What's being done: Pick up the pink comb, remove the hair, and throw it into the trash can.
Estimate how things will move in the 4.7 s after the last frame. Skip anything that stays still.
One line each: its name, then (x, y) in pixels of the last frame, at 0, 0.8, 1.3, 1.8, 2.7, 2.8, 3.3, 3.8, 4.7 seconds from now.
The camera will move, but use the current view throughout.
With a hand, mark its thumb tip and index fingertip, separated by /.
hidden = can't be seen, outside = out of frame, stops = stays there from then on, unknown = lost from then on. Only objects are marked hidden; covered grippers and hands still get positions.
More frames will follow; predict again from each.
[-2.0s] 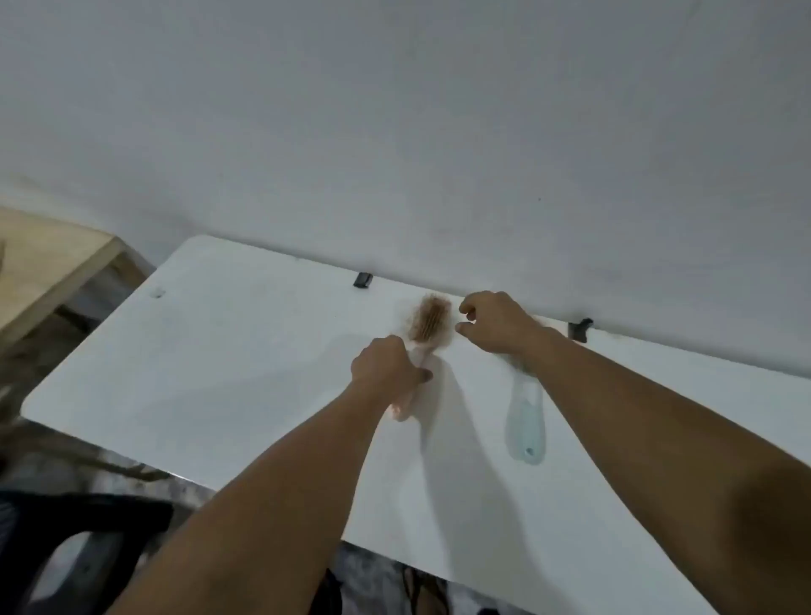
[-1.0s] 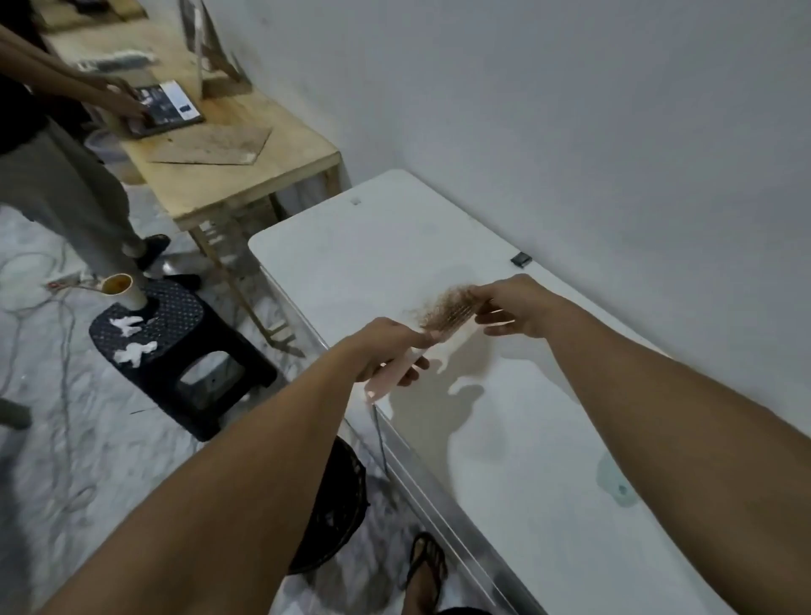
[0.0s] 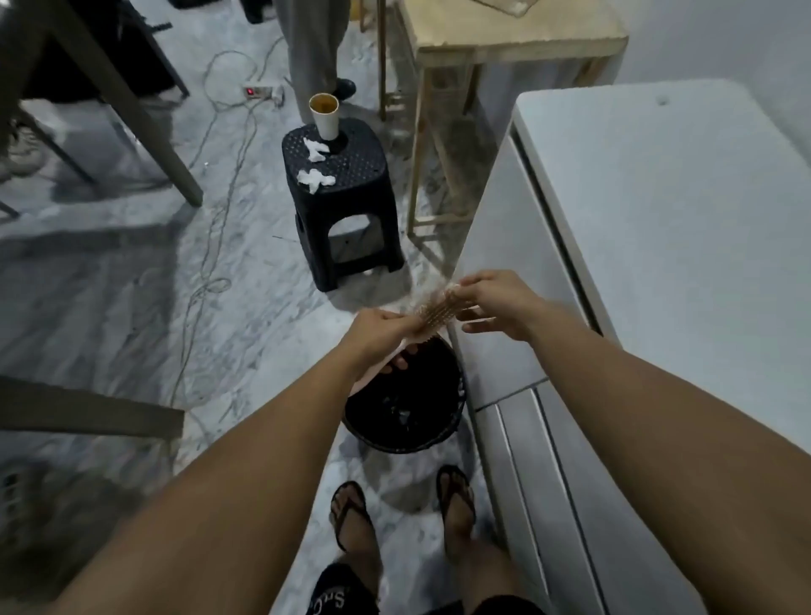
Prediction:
pink comb: (408, 335) (386, 397) (385, 405) (379, 392) (379, 385) (379, 384) (376, 382) (374, 380) (368, 375)
clump of brown hair: (433, 308) (390, 387) (386, 398) (381, 385) (380, 380) (380, 378) (374, 375) (373, 374) (368, 370)
left hand: (424, 320)/(422, 340) (393, 390)/(390, 410) (396, 394)/(388, 414) (388, 384)/(379, 402) (399, 379)/(374, 395) (397, 378)/(371, 393) (391, 376)/(367, 389) (388, 375)/(365, 388) (384, 367)/(362, 382)
right hand: (452, 296)/(453, 291) (404, 383)/(396, 371) (406, 399)/(392, 379) (404, 372)/(401, 373) (412, 373)/(408, 373) (418, 370)/(414, 370) (438, 360)/(434, 358) (432, 382)/(419, 361) (414, 370)/(419, 384)

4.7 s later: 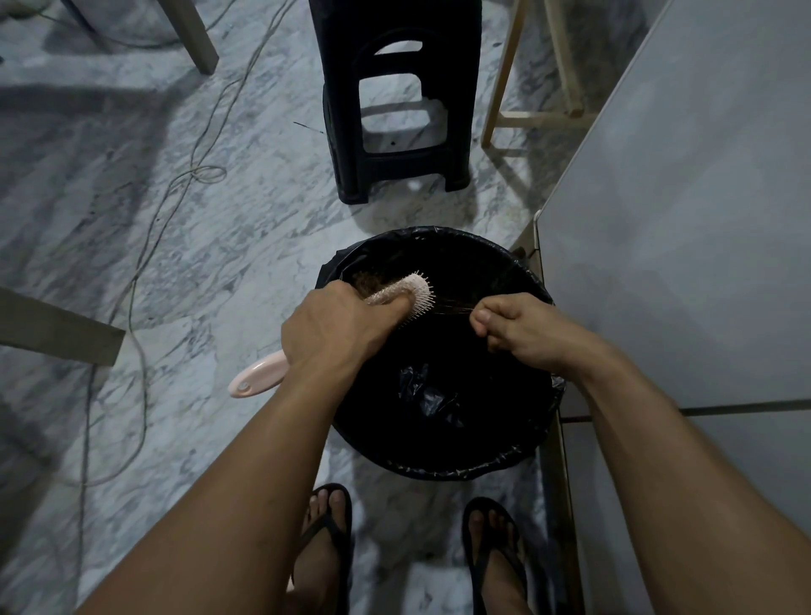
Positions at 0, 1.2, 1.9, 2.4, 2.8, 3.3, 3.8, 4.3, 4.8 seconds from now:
pink comb: (374, 302) (390, 310) (398, 295) (390, 291) (411, 303) (381, 288) (401, 298) (395, 298) (394, 296)
clump of brown hair: (374, 287) (412, 304) (433, 297) (434, 302) (431, 312) (415, 295) (431, 308) (444, 309) (429, 307)
left hand: (410, 289)/(361, 314) (415, 312)/(381, 328) (422, 299)/(399, 301) (413, 297)/(390, 298) (431, 328)/(428, 320) (406, 284)/(388, 312) (431, 297)/(409, 320) (414, 305)/(401, 321) (406, 317)/(399, 306)
right hand: (472, 311)/(481, 340) (489, 303)/(481, 302) (467, 300)/(449, 313) (468, 336)/(472, 288) (438, 315)/(452, 297) (499, 307)/(488, 330) (431, 318)/(475, 264) (478, 294)/(469, 296) (470, 323)/(474, 253)

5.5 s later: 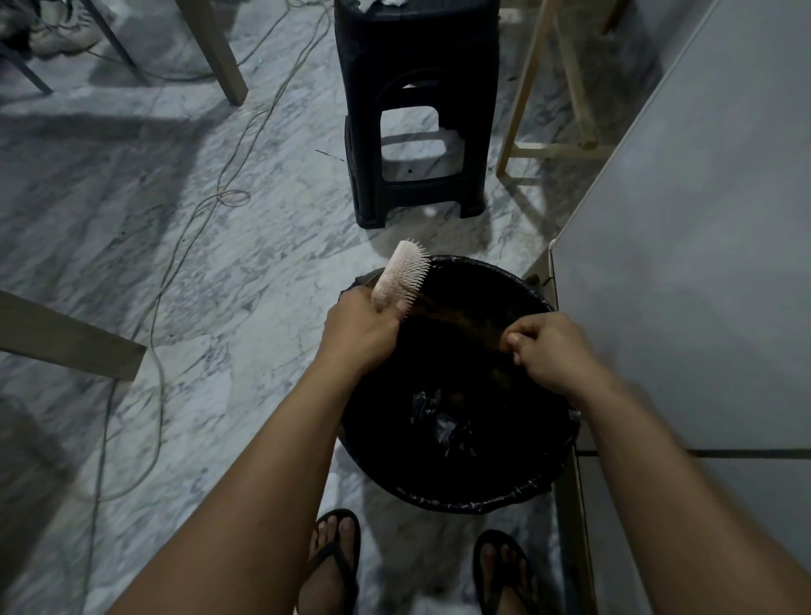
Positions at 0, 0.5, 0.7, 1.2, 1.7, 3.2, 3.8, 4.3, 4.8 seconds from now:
pink comb: (384, 299) (424, 319) (423, 315) (393, 296) (417, 302) (420, 327) (430, 317) (397, 297) (419, 308)
clump of brown hair: (456, 321) (448, 326) (458, 323) (485, 327) (441, 338) (458, 322) (450, 325) (455, 339) (470, 328)
left hand: (402, 295)/(390, 306) (428, 333)/(443, 322) (449, 327)/(444, 319) (415, 285)/(408, 303) (443, 296)/(422, 319) (423, 325)/(429, 339) (429, 328)/(452, 323) (402, 304)/(412, 296) (416, 311)/(433, 294)
right hand: (510, 334)/(501, 353) (456, 336)/(457, 297) (464, 328)/(453, 339) (507, 338)/(494, 353) (445, 335)/(437, 348) (468, 316)/(461, 318) (449, 318)/(501, 255) (464, 335)/(456, 348) (445, 346)/(458, 290)

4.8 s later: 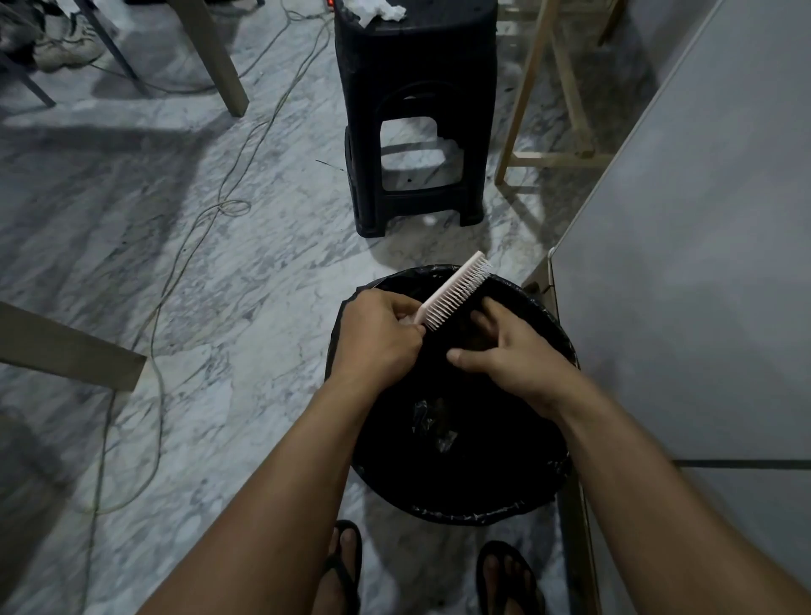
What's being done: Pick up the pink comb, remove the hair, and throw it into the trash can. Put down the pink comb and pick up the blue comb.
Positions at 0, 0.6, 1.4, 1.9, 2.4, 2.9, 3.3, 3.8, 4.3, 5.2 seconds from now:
pink comb: (421, 318) (409, 308) (442, 371) (496, 370) hidden hidden hidden hidden hidden hidden
clump of brown hair: (471, 337) (480, 400) (482, 442) hidden hidden hidden hidden hidden hidden hidden
left hand: (417, 322)/(434, 305) (410, 313)/(421, 306) (441, 368)/(447, 340) (498, 395)/(444, 346) unknown
right hand: (446, 356)/(459, 300) (479, 388)/(470, 389) (524, 310)/(526, 301) (762, 236)/(713, 200) unknown

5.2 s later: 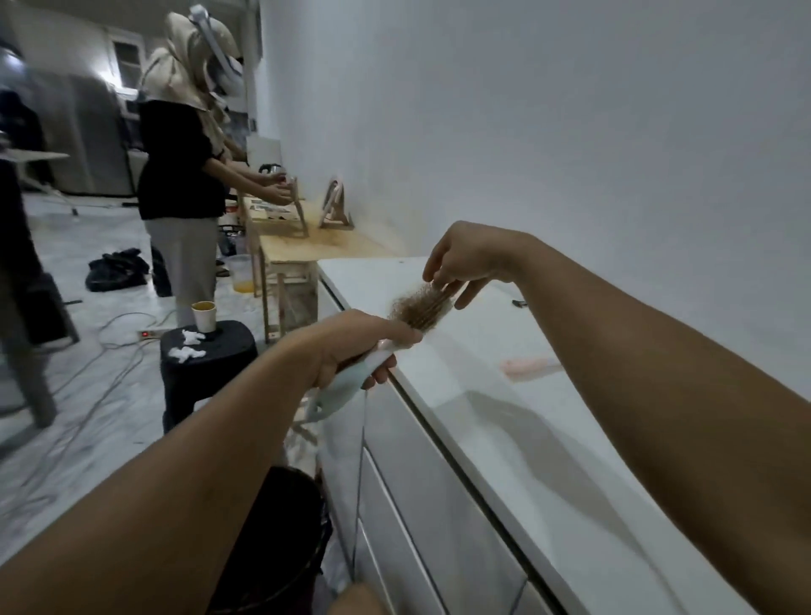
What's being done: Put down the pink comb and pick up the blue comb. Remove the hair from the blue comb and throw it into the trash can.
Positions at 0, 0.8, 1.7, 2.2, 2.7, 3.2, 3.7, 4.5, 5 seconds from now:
light blue comb: (380, 351) (199, 487) (212, 550) (231, 534) (207, 525) (236, 524) (214, 518) (222, 510) (195, 498)
clump of brown hair: (419, 308) (217, 443) (239, 521) (247, 521) (248, 505) (251, 507) (247, 501) (247, 499) (229, 491)
left hand: (415, 340)/(401, 358) (203, 467)/(207, 480) (220, 527)/(210, 550) (240, 510)/(231, 531) (222, 503)/(208, 523) (243, 512)/(232, 511) (224, 502)/(210, 509) (236, 478)/(226, 504) (209, 470)/(198, 493)
right hand: (442, 278)/(429, 282) (227, 439)/(198, 425) (270, 482)/(263, 483) (251, 497)/(246, 490) (286, 483)/(282, 484) (254, 495)/(255, 482) (272, 491)/(267, 490) (250, 502)/(253, 482) (265, 502)/(260, 502)

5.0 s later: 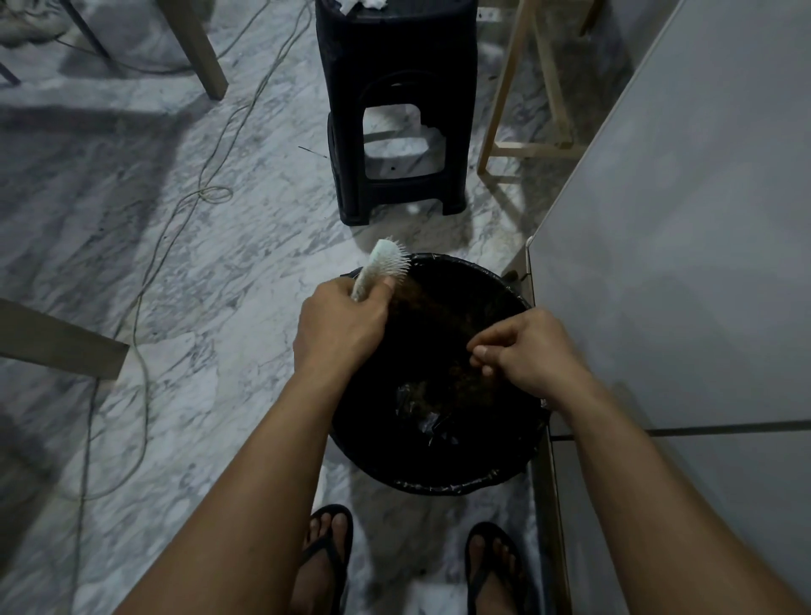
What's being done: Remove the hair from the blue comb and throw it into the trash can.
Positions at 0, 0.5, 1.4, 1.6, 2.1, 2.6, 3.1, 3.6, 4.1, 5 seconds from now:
light blue comb: (362, 289) (393, 313) (372, 292) (391, 303) (389, 300) (397, 304) (412, 307) (410, 306) (404, 305) (376, 285)
clump of brown hair: (416, 304) (429, 315) (446, 318) (438, 317) (440, 317) (458, 328) (446, 316) (463, 309) (444, 322) (444, 320)
left hand: (388, 269)/(367, 311) (432, 321)/(409, 321) (398, 289)/(387, 299) (423, 302)/(412, 307) (420, 292)/(409, 302) (429, 300)/(414, 303) (437, 308)/(435, 311) (431, 300)/(420, 295) (449, 293)/(423, 321) (406, 260)/(389, 309)
right hand: (474, 350)/(469, 354) (471, 355)/(459, 305) (526, 334)/(514, 336) (501, 352)/(490, 324) (467, 328)/(460, 353) (488, 353)/(478, 324) (455, 337)/(452, 306) (519, 305)/(510, 302) (446, 347)/(450, 313) (482, 343)/(473, 334)

